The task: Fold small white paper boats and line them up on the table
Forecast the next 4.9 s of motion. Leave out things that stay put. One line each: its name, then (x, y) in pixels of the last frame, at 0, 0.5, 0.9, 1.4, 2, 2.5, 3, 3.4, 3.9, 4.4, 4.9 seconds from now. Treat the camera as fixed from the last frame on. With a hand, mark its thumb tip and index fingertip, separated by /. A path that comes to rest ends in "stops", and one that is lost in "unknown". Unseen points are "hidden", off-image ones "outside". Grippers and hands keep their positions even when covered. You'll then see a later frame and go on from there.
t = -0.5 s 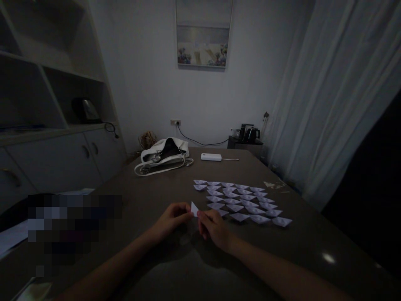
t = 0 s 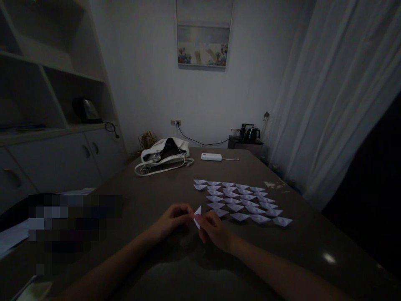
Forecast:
small folded white paper: (197, 217) (199, 220) (199, 227) (199, 227) (198, 227) (200, 221) (199, 220) (197, 210) (194, 212) (194, 214) (196, 222)
left hand: (196, 215)/(193, 220) (198, 218)/(195, 224) (197, 223)/(195, 226) (197, 224)/(193, 227) (196, 223)/(193, 226) (199, 221)/(194, 229) (199, 228)/(195, 231) (195, 211)/(190, 218) (192, 205)/(188, 212) (192, 207)/(187, 215) (194, 211)/(190, 217)
right hand: (195, 214)/(203, 239) (196, 214)/(206, 240) (197, 211)/(205, 237) (199, 209)/(207, 234) (200, 207)/(206, 230) (204, 203)/(207, 228) (205, 203)/(207, 229) (204, 204)/(206, 229) (193, 217)/(196, 244) (192, 219)/(195, 247) (193, 218)/(199, 247)

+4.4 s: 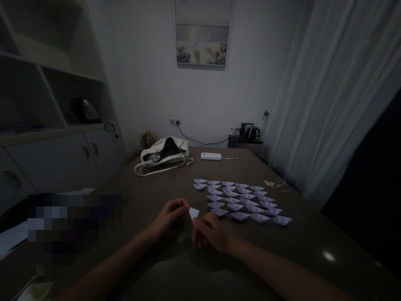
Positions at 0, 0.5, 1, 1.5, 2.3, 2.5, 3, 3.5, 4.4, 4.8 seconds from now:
small folded white paper: (194, 213) (196, 222) (198, 227) (195, 228) (196, 227) (195, 231) (196, 230) (196, 229) (193, 219) (193, 214)
left hand: (192, 206)/(188, 215) (194, 211)/(190, 217) (197, 215)/(193, 222) (197, 219)/(194, 221) (198, 223)/(196, 227) (196, 227)/(195, 226) (197, 227)/(194, 227) (197, 225)/(194, 224) (197, 213)/(194, 219) (194, 208)/(190, 215)
right hand: (192, 218)/(195, 247) (193, 218)/(199, 247) (195, 216)/(199, 243) (194, 217)/(194, 244) (197, 215)/(202, 243) (195, 217)/(203, 241) (196, 216)/(202, 234) (196, 214)/(202, 234) (194, 215)/(199, 232) (192, 219)/(193, 229)

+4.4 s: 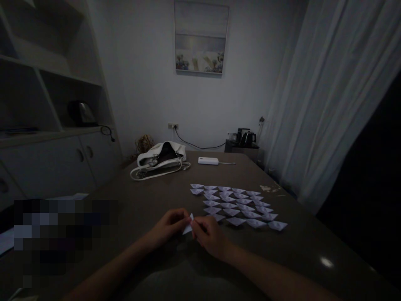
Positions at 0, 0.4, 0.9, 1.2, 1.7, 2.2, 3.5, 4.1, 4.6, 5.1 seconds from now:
small folded white paper: (189, 225) (189, 220) (191, 222) (191, 219) (191, 218) (187, 214) (190, 214) (192, 217) stops
left hand: (193, 219)/(190, 226) (190, 214)/(186, 221) (193, 217)/(188, 224) (192, 215)/(187, 221) (192, 214)/(187, 222) (188, 211)/(184, 218) (191, 216)/(192, 209) (193, 221)/(194, 220) stops
right hand: (190, 222)/(195, 238) (188, 225)/(189, 236) (190, 227)/(193, 235) (187, 228)/(189, 237) (187, 229)/(189, 236) (189, 224)/(193, 229) (195, 222)/(198, 226) (191, 218)/(195, 225) (191, 218)/(194, 227) (192, 216)/(194, 229)

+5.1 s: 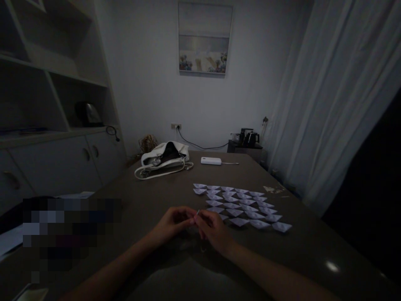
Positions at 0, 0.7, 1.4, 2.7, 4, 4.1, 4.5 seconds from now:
left hand: (197, 221)/(199, 218) (197, 221)/(199, 219) (196, 217)/(198, 217) (193, 214)/(196, 215) (195, 215)/(196, 214) (195, 217)/(195, 214) (194, 220)/(194, 210)
right hand: (195, 215)/(197, 228) (195, 215)/(197, 228) (195, 216)/(196, 228) (195, 219)/(195, 216) (196, 217)/(192, 219) (196, 218)/(191, 218) (194, 218)/(196, 214)

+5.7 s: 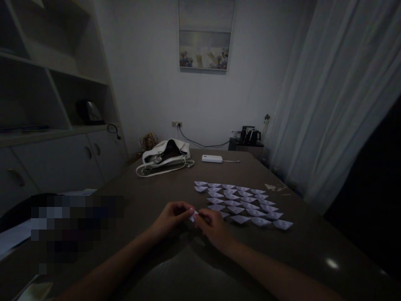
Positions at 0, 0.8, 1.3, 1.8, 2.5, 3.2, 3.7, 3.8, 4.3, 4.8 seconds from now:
small folded white paper: (193, 215) (195, 216) (196, 212) (195, 216) (198, 213) (194, 217) (193, 214) (192, 215) (191, 223) (191, 223)
left hand: (196, 212)/(195, 212) (197, 213)/(195, 216) (197, 211)/(195, 215) (196, 212)/(192, 215) (197, 213)/(194, 220) (198, 218)/(195, 222) (196, 213)/(194, 218) (196, 213)/(193, 221) (197, 213)/(196, 228) (197, 214)/(194, 225)

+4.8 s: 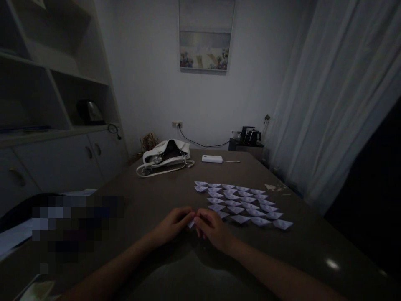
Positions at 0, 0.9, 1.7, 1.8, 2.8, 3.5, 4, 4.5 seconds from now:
small folded white paper: (192, 222) (194, 219) (191, 216) (192, 216) (194, 217) (194, 215) (195, 213) (196, 209)
left hand: (197, 214)/(195, 224) (197, 213)/(193, 223) (196, 217)/(193, 221) (197, 215)/(193, 219) (197, 211)/(194, 216) (196, 211)/(192, 217) (195, 211)/(191, 216) (197, 213)/(193, 219)

